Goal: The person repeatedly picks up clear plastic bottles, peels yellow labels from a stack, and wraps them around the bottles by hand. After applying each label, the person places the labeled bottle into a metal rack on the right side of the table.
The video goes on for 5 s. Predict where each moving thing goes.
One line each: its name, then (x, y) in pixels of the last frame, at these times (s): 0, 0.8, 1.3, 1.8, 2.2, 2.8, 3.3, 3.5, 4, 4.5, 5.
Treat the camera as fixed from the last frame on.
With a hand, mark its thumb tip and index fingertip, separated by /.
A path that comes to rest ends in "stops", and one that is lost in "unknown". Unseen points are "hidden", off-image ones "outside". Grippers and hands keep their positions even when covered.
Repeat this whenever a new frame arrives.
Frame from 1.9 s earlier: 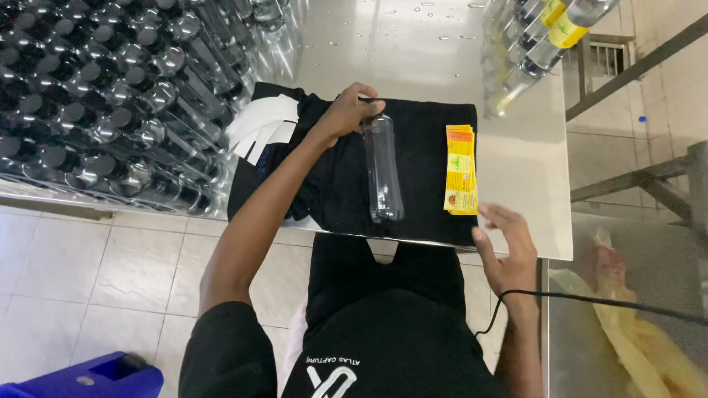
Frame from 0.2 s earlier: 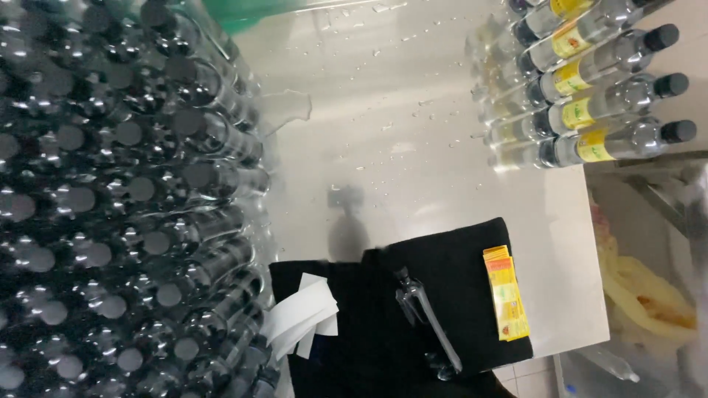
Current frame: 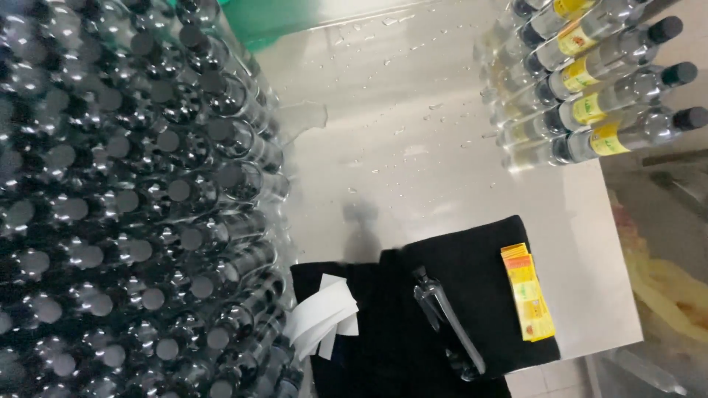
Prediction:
yellow bottle label: (529, 296) (529, 296) (529, 296) (540, 308) (531, 355) outside outside outside outside outside outside

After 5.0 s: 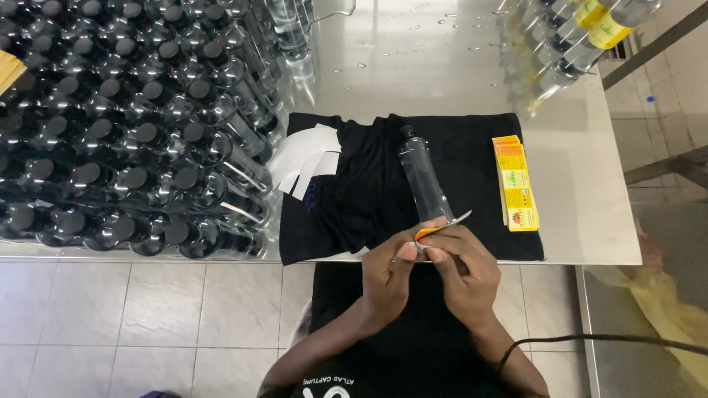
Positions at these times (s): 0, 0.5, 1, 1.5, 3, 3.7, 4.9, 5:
clear plastic bottle with black cap: (425, 180) (425, 180) (425, 180) (425, 180) (425, 180) (425, 180) (452, 166) (452, 171)
yellow bottle label: (440, 228) (435, 236) (510, 206) (423, 203) (429, 181) (426, 167) (453, 177) (452, 184)
white label backing strip: (421, 248) (419, 256) (321, 147) (301, 132) stops
left hand: (419, 250)/(434, 221) (409, 244)/(431, 229) (271, 146)/(291, 132) (379, 195)/(411, 192) (410, 182)/(403, 179) (409, 172)/(401, 167) (438, 170)/(433, 161) (438, 176)/(434, 169)
right hand: (430, 248)/(423, 238) (422, 252)/(419, 242) (568, 224)/(568, 209) (460, 251)/(441, 243) (451, 174)/(455, 183) (447, 157)/(448, 162) (478, 171)/(476, 168) (477, 177)/(476, 170)

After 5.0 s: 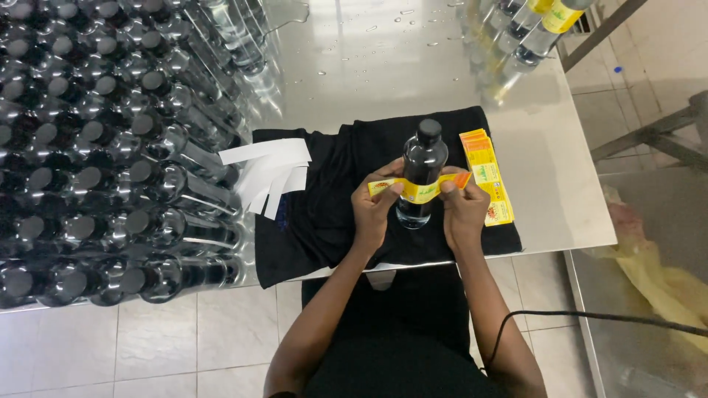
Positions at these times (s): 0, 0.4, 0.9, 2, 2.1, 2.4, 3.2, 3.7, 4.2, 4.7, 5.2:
clear plastic bottle with black cap: (421, 175) (421, 202) (416, 202) (365, 237) (361, 242) (365, 235) (365, 218) (367, 214) (366, 214) (365, 219) (381, 215)
yellow bottle label: (419, 191) (414, 223) (409, 225) (375, 256) (374, 261) (377, 251) (364, 229) (367, 226) (368, 226) (369, 230) (384, 227)
left hand: (405, 185)/(400, 177) (399, 200)/(396, 194) (388, 193)/(364, 166) (321, 215)/(382, 212) (333, 219)/(382, 218) (307, 217)/(379, 190) (368, 218)/(371, 190) (378, 230)/(366, 190) (395, 230)/(378, 195) (376, 223)/(375, 190) (410, 238)/(389, 192)
right hand: (444, 180)/(444, 172) (433, 210)/(448, 186) (395, 242)/(410, 205) (373, 275)/(393, 238) (372, 281)/(389, 242) (371, 281)/(392, 240) (368, 270)/(396, 231) (376, 267)/(401, 226) (382, 272)/(404, 225) (383, 275)/(408, 227) (391, 271)/(416, 226)

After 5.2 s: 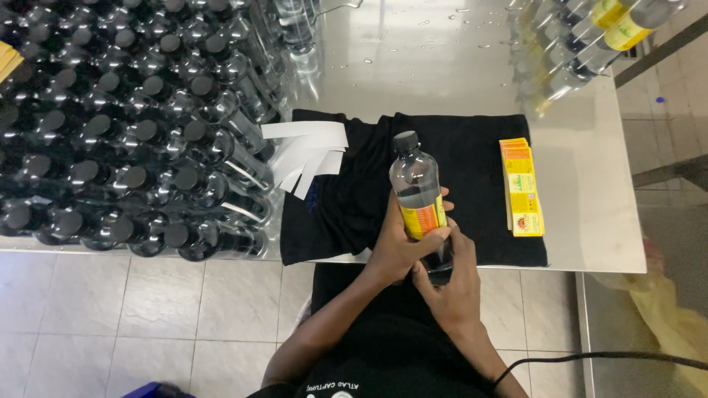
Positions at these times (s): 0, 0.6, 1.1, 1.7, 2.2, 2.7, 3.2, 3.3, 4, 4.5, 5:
clear plastic bottle with black cap: (421, 205) (646, 125) (646, 56) (632, 61) stops
yellow bottle label: (424, 217) (629, 131) (633, 64) (627, 65) stops
clear plastic bottle with black cap: (294, 23) (294, 23) (294, 23) (294, 23) (306, 20) (315, 18) (423, 166) (426, 183) (435, 186) stops
yellow bottle label: (521, 189) (521, 189) (521, 189) (521, 189) (521, 189) (520, 181) (533, 183) (530, 180) (465, 194) (469, 224) (472, 238)
left hand: (447, 231)/(430, 184) (403, 237)/(402, 233) (401, 247)/(403, 250) (323, 185)/(322, 168) unknown
right hand: (415, 264)/(447, 222) (582, 138)/(624, 130) (588, 81)/(630, 67) (514, 233)/(526, 198) (510, 244)/(509, 222) (536, 225)/(533, 216) (577, 219)/(570, 210) (583, 218)/(576, 208) (514, 207)/(525, 194) (448, 221)/(460, 198) (505, 218)/(493, 213)

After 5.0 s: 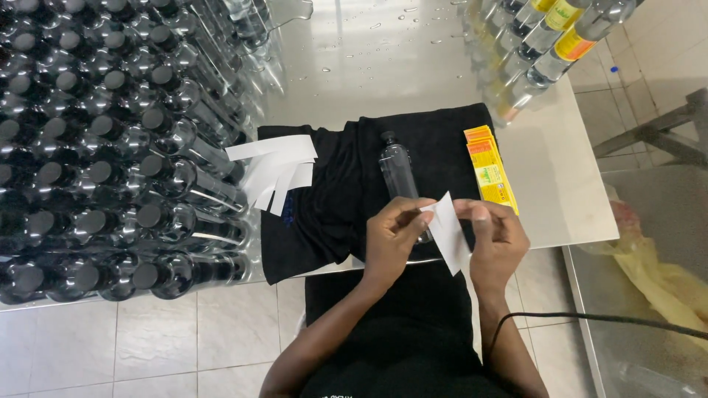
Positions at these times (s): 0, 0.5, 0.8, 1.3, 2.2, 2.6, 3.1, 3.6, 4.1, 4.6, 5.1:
yellow bottle label: (449, 232) (466, 219) (392, 219) (430, 223) (446, 223) (486, 190) (407, 201) (404, 206) (418, 215) (412, 188) (407, 185)
white label backing strip: hidden (444, 218) (389, 185) (440, 261) (423, 236) (306, 133) (293, 159) stops
left hand: (432, 215)/(431, 201) (431, 215)/(432, 197) (374, 179)/(354, 155) (418, 225)/(402, 190) (406, 227)/(429, 215) (251, 131)/(261, 119) (370, 202)/(390, 189) (386, 208)/(382, 196) (396, 222)/(394, 215) (395, 192)/(387, 189) (389, 186)/(380, 178)
right hand: (476, 209)/(465, 205) (480, 221)/(476, 219) (432, 274)/(425, 270) (470, 218)/(480, 204) (442, 242)/(453, 231) (538, 207)/(547, 192) (450, 230)/(437, 237) (490, 216)/(476, 194) (447, 206)/(446, 207) (436, 174)/(438, 179) (431, 169)/(432, 173)

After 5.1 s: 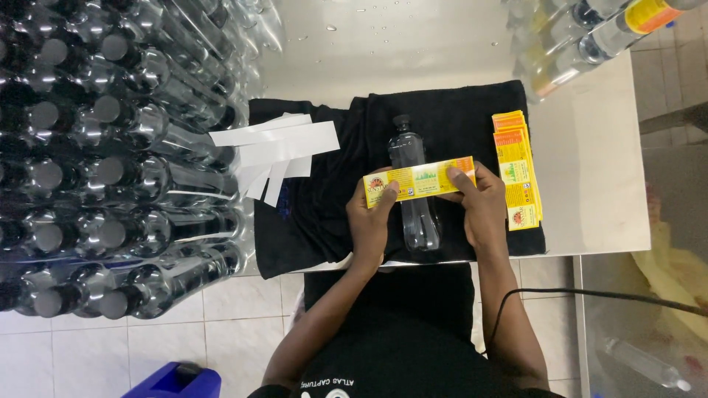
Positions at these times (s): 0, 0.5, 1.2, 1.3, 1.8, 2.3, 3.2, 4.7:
clear plastic bottle with black cap: (414, 184) (414, 184) (413, 184) (414, 184) (434, 171) (415, 178) (440, 180) (392, 222)
yellow bottle label: (419, 181) (420, 179) (420, 179) (420, 179) (434, 185) (414, 187) (440, 191) (408, 243)
left hand: (399, 186)/(389, 171) (398, 183)/(390, 169) (400, 184)/(387, 166) (401, 184)/(389, 166) (414, 188)/(403, 153) (394, 181)/(385, 157) (375, 243)/(346, 212) (325, 231)/(418, 200)
right hand: (450, 168)/(451, 170) (449, 166)/(449, 170) (443, 170)/(445, 175) (442, 170)/(444, 174) (470, 171)/(467, 169) (444, 202)/(458, 166) (438, 243)/(435, 205) (395, 269)/(434, 235)

